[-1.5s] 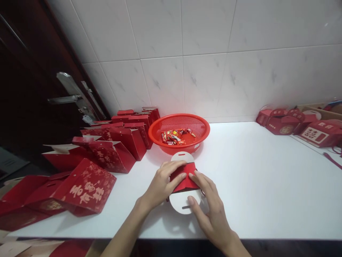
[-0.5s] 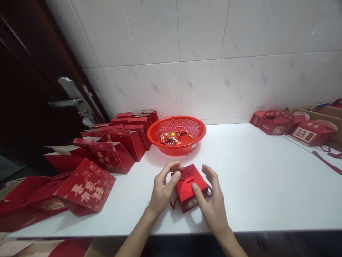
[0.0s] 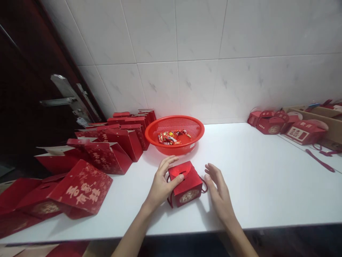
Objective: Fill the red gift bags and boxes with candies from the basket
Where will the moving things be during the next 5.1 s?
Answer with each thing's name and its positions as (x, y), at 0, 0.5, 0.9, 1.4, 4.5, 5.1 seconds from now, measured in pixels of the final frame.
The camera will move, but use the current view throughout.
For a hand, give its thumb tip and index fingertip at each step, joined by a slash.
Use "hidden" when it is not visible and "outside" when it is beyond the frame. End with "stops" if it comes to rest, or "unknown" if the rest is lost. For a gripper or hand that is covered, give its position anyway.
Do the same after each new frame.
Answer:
red gift box with cord handles: (185, 185) (181, 182) (183, 179) (185, 165) (270, 145) (270, 145)
red floral gift bag with gold characters: (84, 188) (84, 188) (84, 188) (84, 188) (84, 188) (87, 195)
left hand: (183, 173)/(179, 160) (179, 173)/(175, 159) (181, 169)/(172, 154) (178, 124)/(181, 121) (114, 181)/(119, 172) (81, 184)/(86, 170)
right hand: (207, 175)/(206, 165) (198, 177)/(196, 167) (198, 161)/(196, 149) (190, 144)/(190, 139) (215, 133)/(211, 131) (179, 189)/(171, 187)

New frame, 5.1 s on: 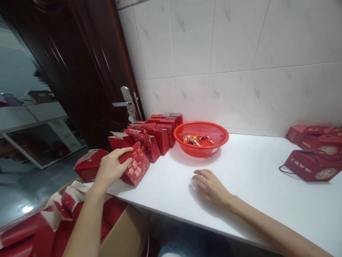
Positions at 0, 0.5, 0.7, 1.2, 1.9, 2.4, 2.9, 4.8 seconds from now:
red floral gift bag with gold characters: (136, 166) (195, 165) (199, 162) (202, 166) (205, 169) (207, 169) (207, 169) (204, 170)
left hand: (133, 158)/(135, 150) (189, 152)/(188, 141) (194, 145)/(195, 138) (203, 148)/(202, 150) (206, 147)/(207, 154) (194, 153)/(211, 151) (192, 151)/(211, 150) (197, 144)/(197, 138)
right hand: (198, 185)/(191, 181) (206, 170)/(204, 157) (206, 169)/(207, 158) (210, 164)/(213, 149) (212, 171)/(211, 161) (219, 167)/(216, 159) (222, 163)/(222, 163) (216, 160)/(215, 157)

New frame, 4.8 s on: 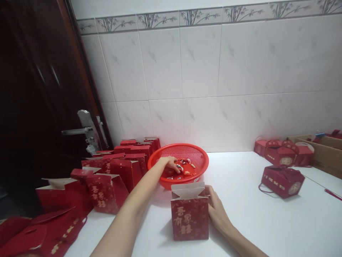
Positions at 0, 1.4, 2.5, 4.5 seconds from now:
left hand: (178, 174)/(177, 165) (182, 173)/(180, 172) (181, 164)/(180, 163) unknown

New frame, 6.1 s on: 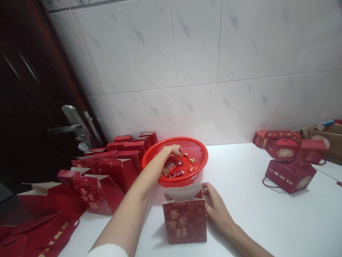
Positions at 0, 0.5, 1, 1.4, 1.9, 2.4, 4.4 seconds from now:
handful of wrapped candies: hidden hidden hidden (165, 165) (168, 157) (177, 153) (187, 154)
right hand: (200, 199)/(197, 188) (200, 198)/(196, 188) (202, 197)/(199, 188) (206, 193)/(207, 184) (218, 179)/(219, 172) (189, 154)/(191, 146) (190, 154)/(189, 149)

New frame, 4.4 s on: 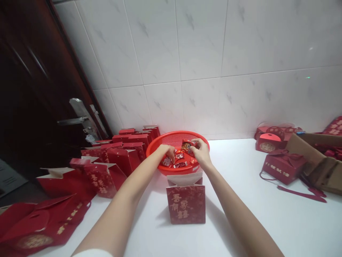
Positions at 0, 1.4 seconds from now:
right hand: (192, 147)/(191, 142) (194, 141)/(197, 139)

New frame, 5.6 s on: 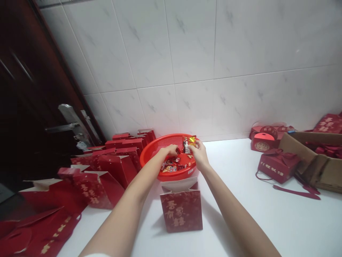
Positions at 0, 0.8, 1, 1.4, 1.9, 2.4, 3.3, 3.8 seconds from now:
handful of wrapped candies: (190, 144) (192, 143) (189, 142) (183, 141) (176, 144) (177, 144) (176, 145) (183, 142)
right hand: (189, 145)/(191, 141) (191, 144)/(193, 141) (190, 143)/(192, 141) (181, 141)/(184, 138) (172, 148)/(173, 137) (170, 147)/(172, 144) (170, 146)/(173, 145) (180, 142)/(184, 142)

